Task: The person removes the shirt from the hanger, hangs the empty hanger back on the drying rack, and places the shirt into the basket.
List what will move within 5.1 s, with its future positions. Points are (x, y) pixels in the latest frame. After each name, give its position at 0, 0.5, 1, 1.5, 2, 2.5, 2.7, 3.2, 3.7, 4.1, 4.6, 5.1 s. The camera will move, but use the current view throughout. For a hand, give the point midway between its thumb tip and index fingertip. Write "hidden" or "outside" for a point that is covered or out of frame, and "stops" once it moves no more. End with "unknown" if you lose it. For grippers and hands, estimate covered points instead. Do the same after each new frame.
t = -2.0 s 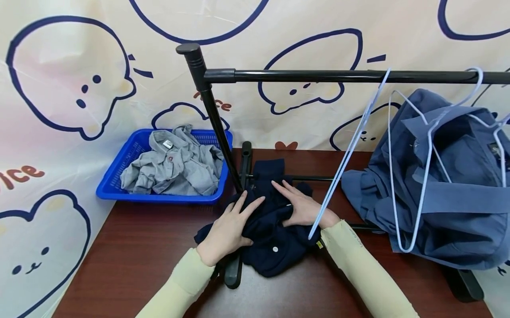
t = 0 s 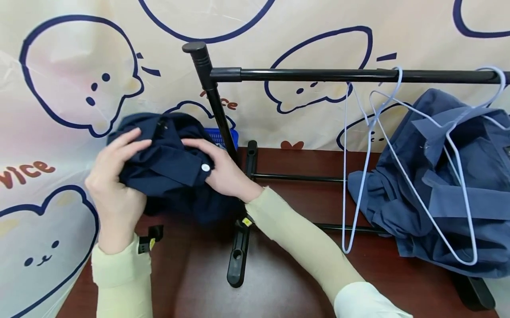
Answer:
dark navy shirt: (169, 166) (177, 158) (179, 160) (177, 161) (181, 160) (182, 160) (181, 160) (179, 158) (181, 158) (156, 162) stops
left hand: (140, 144) (146, 140) (143, 146) (168, 154) (174, 162) (176, 164) (175, 162) (173, 162) (166, 156) (149, 123) (163, 107) (238, 93)
right hand: (180, 154) (188, 153) (184, 165) (187, 180) (186, 180) (187, 180) (186, 180) (185, 191) (200, 198) (221, 188) (237, 190) (251, 187)

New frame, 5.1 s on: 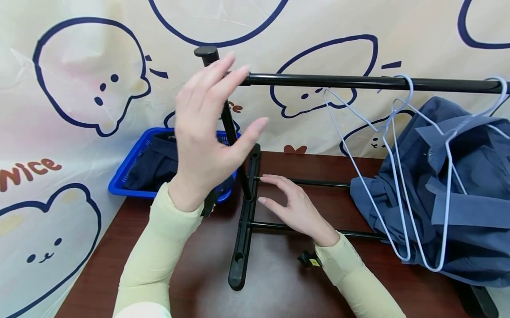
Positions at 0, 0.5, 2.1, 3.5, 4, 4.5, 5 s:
left hand: (249, 96) (309, 84) (310, 74) stops
right hand: (255, 189) (265, 185) (346, 175) (424, 182) (461, 190) unknown

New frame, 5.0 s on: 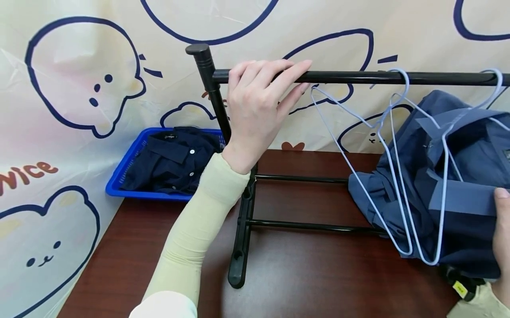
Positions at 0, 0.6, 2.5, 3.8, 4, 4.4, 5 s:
slate blue collared shirt: (445, 183) (445, 180) hidden (386, 188) (380, 188) (347, 194) (308, 211)
light blue wire hanger: (504, 128) (506, 126) hidden (401, 180) (398, 180) (361, 182) (321, 195)

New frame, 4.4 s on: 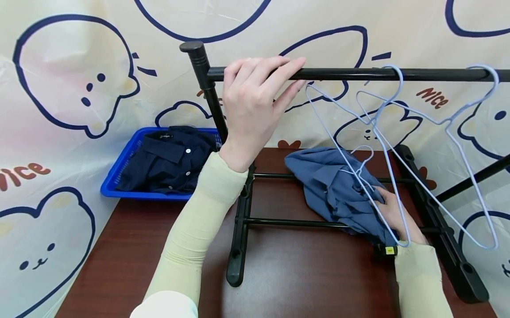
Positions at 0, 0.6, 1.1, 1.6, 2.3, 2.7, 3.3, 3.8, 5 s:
slate blue collared shirt: (343, 191) (305, 209) (288, 221) (292, 217) (294, 215) (296, 214) (297, 215) (297, 216) (292, 211)
light blue wire hanger: (357, 179) (318, 193) (296, 205) (294, 203) (293, 203) (297, 203) (296, 200) (291, 197) (276, 193)
left hand: (300, 67) (298, 67) (298, 76) (283, 122) (269, 188) (262, 205) (253, 205) (246, 193) (258, 189)
right hand: (366, 193) (327, 202) (308, 210) (305, 206) (307, 205) (316, 202) (336, 204) (341, 210) (325, 202)

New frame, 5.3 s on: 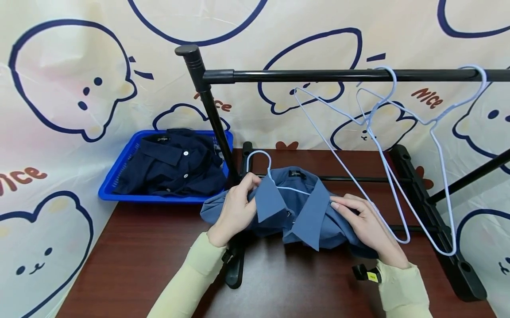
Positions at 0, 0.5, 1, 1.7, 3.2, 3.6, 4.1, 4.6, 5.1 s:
slate blue collared shirt: (290, 210) (292, 211) (290, 211) (290, 209) (291, 211) (292, 210) (285, 211) (277, 217) (283, 219)
light blue wire hanger: (273, 194) (269, 193) (271, 195) (271, 191) (271, 191) (270, 190) (284, 195) (292, 209) (278, 201)
left hand: (255, 189) (254, 186) (260, 190) (259, 186) (260, 185) (260, 184) (272, 194) (279, 199) (264, 195)
right hand: (326, 202) (357, 201) (345, 196) (343, 192) (345, 194) (344, 197) (320, 199) (294, 217) (336, 202)

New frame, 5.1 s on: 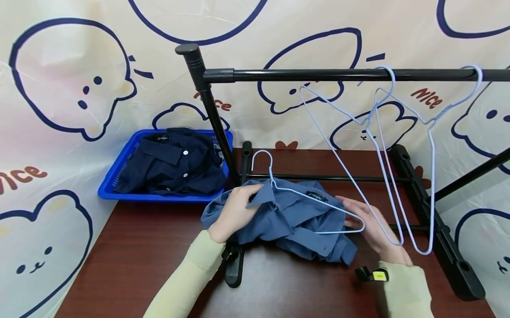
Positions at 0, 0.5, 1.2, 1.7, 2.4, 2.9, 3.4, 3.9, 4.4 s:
slate blue collared shirt: (283, 218) (285, 221) (285, 222) (285, 222) (287, 225) (292, 228) stops
light blue wire hanger: (277, 201) (280, 203) (288, 203) (320, 200) (329, 208) (338, 214) (347, 214) (384, 204) (412, 195)
left hand: (263, 195) (265, 196) (268, 194) (267, 195) (277, 202) (288, 206) (283, 206) (273, 204) (273, 196)
right hand: (335, 202) (341, 204) (336, 206) (365, 206) (338, 193) (332, 190) (344, 190) (394, 187) (422, 181)

